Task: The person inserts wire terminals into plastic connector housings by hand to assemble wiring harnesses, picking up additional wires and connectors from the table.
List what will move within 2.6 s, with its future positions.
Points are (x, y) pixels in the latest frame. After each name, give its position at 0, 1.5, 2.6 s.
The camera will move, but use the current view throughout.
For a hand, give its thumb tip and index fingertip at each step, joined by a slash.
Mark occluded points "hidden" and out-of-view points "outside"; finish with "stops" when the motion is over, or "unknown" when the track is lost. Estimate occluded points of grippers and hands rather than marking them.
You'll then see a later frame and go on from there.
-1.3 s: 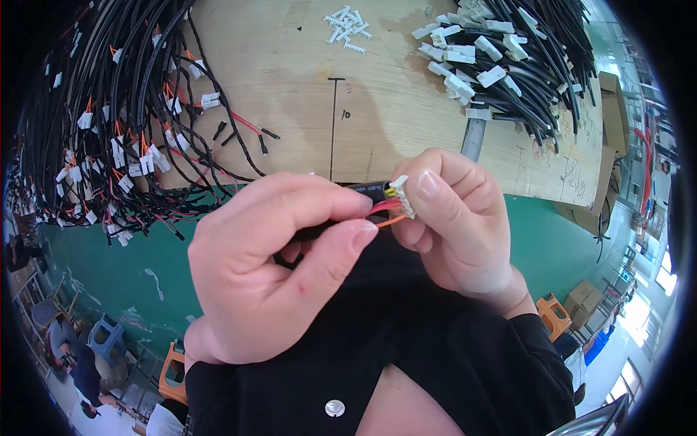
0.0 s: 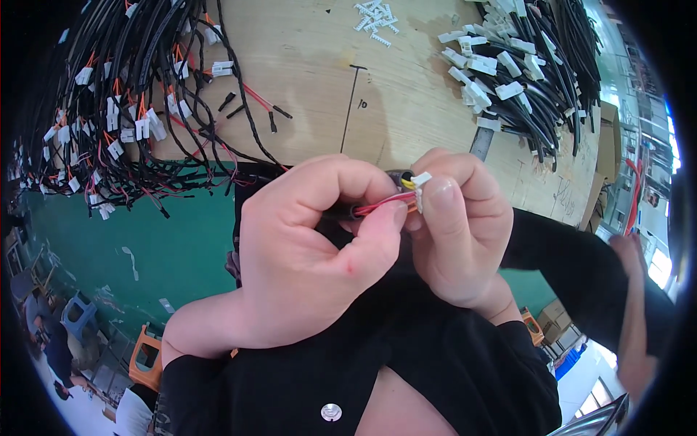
black wiring harness with colored wires and white connector: (394, 198) (411, 201) (396, 207)
left hand: (386, 217)/(385, 207) (414, 224)/(407, 214) (393, 231)/(391, 222)
right hand: (430, 188)/(419, 195) (448, 190)/(439, 196) (441, 192)/(426, 207)

